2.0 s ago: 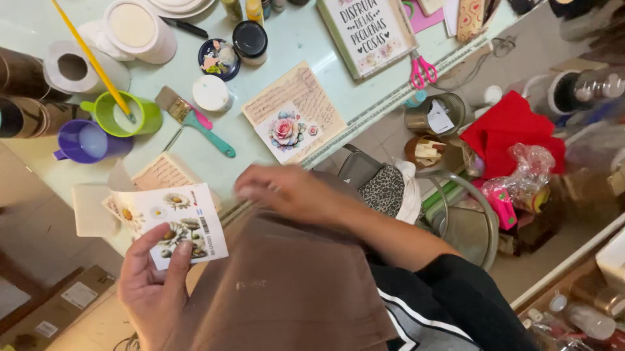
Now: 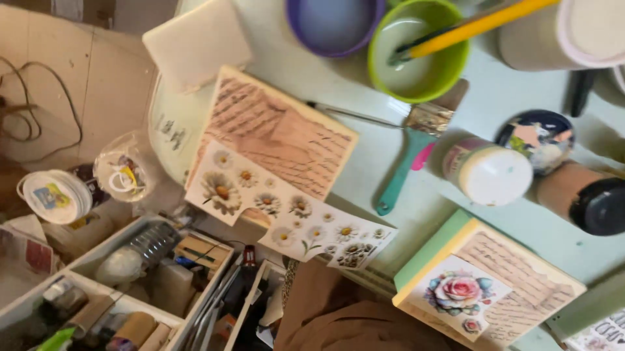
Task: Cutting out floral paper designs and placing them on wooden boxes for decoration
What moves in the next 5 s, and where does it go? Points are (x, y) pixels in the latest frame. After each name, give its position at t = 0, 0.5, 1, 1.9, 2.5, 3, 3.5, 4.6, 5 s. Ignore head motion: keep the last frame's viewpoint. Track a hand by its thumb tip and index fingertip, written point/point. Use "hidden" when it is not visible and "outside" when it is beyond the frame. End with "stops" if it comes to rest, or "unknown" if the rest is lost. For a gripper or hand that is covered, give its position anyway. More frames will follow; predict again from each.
daisy print paper sheet: (288, 213) (288, 213) (288, 213) (306, 239) (328, 312) (330, 312) (331, 318) stops
pink-handled scissors: hidden hidden (406, 303) (359, 305) (356, 329) (359, 327) (360, 328) (361, 324) (362, 320)
right hand: (422, 310)/(423, 284) (416, 324)/(421, 296) (398, 307)/(397, 311) outside/(352, 326) outside/(345, 350) outside/(346, 350) outside outside outside/(346, 350)

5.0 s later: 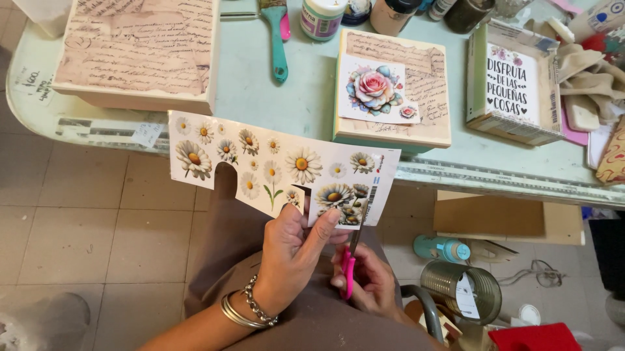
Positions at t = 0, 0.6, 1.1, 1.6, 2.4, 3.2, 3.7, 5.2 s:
daisy print paper sheet: (281, 166) (290, 170) (290, 171) (293, 174) (278, 175) (297, 182) (297, 184) (293, 190)
pink-handled scissors: (352, 250) (359, 250) (358, 248) (360, 246) (381, 270) (388, 286) (387, 287) (381, 285)
left hand: (335, 217)/(319, 229) (342, 226)/(335, 232) (342, 226)/(334, 234) (342, 229)/(323, 241) (330, 239)/(301, 223) (327, 266)/(326, 214) (324, 270)/(328, 215) (324, 277)/(329, 220)
right hand: (335, 277)/(340, 248) (342, 279)/(342, 250) (340, 275)/(343, 249) (340, 277)/(342, 253) (392, 307)/(364, 276) (403, 315)/(376, 285) (401, 319)/(377, 286) (396, 312)/(368, 288)

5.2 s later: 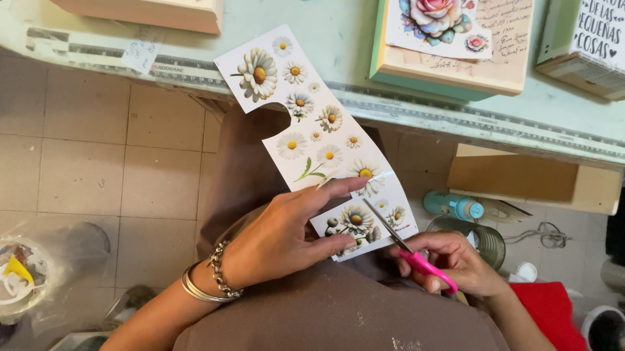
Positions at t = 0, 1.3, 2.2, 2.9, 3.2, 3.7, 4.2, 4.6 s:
daisy print paper sheet: (320, 139) (354, 136) (301, 34) stops
pink-handled scissors: (410, 253) (451, 227) (311, 119) (410, 169) (419, 208) (391, 228) stops
small daisy paper cutout: (347, 226) (366, 236) (267, 143) (355, 177) (348, 164) (359, 171) stops
left hand: (351, 245)/(364, 180) (359, 250)/(399, 199) (277, 152)/(257, 100) (360, 195)/(352, 163) (356, 182)/(358, 177) (369, 188)/(371, 185) (370, 189)/(374, 182) (371, 189)/(375, 181)
right hand: (427, 285)/(393, 253) (468, 279)/(446, 212) (297, 150)/(316, 80) (367, 200)/(392, 174) (403, 255)/(390, 191) (367, 252)/(362, 218) (366, 250)/(362, 224) (366, 247)/(363, 219)

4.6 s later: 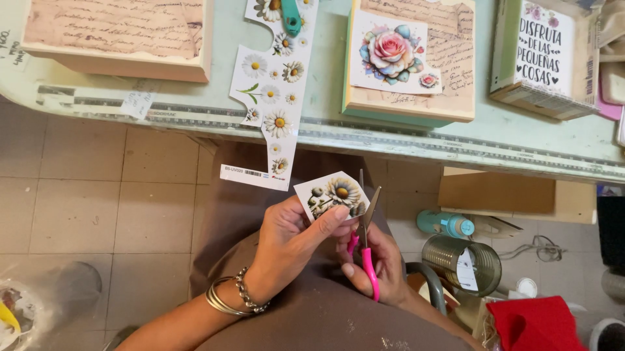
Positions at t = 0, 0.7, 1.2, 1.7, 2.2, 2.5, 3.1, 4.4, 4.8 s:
small daisy paper cutout: (332, 198) (331, 195) (333, 197) (329, 200) (328, 200) (327, 201) (328, 192) (344, 211) (343, 213)
left hand: (343, 212)/(347, 205) (341, 211)/(348, 202) (344, 211)/(350, 206) (338, 216)/(343, 209) (339, 216)/(345, 203) (336, 219)/(339, 213) (330, 211)/(337, 204) (354, 225)/(347, 241) (354, 224)/(349, 239)
right hand: (344, 266)/(341, 241) (343, 266)/(344, 252) (344, 265)/(344, 254) (344, 271)/(345, 258) (344, 268)/(344, 255) (344, 272)/(343, 259) (341, 275)/(342, 264) (347, 269)/(349, 261) (346, 269)/(350, 264)

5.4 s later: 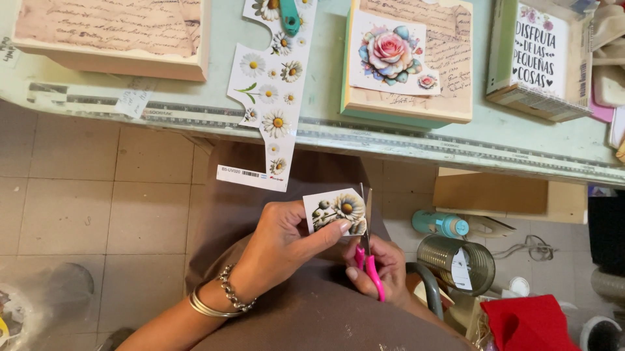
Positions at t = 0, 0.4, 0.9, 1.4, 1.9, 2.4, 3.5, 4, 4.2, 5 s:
pink-handled scissors: (368, 252) (366, 253) (362, 254) (362, 254) (361, 255) (361, 257) (362, 259) (359, 261) (362, 258) (364, 256)
small daisy paper cutout: (336, 213) (333, 213) (327, 211) (329, 216) (323, 215) (322, 216) (321, 211) (322, 208) (329, 213) (331, 217)
left hand: (343, 225)/(330, 239) (341, 226)/(345, 224) (334, 209)/(337, 216) (338, 216)/(337, 224) (335, 216)/(329, 228) (338, 218)/(317, 235) (334, 218)/(336, 218) (333, 214)/(335, 217) (341, 219)/(341, 224) (343, 222)/(326, 238)

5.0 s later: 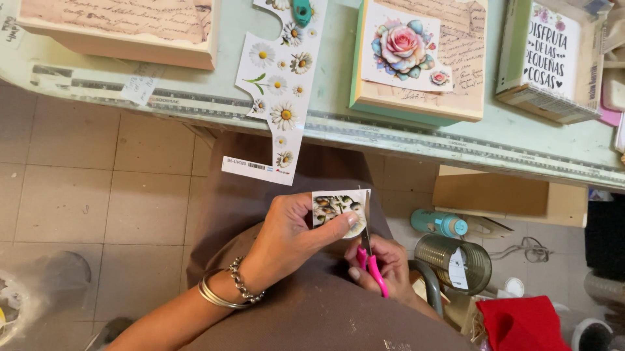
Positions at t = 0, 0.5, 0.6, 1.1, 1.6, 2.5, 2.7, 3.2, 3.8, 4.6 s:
small daisy paper cutout: (340, 213) (343, 210) (341, 209) (333, 198) (337, 209) (335, 204) (335, 201) (334, 201) (335, 202) (340, 212)
left hand: (352, 217)/(334, 233) (355, 217)/(353, 224) (353, 217)/(353, 218) (343, 207)/(348, 210) (343, 217)/(327, 233) (343, 214)/(320, 228) (341, 211)/(343, 212) (341, 211)/(344, 210) (341, 212)/(340, 218) (347, 217)/(330, 234)

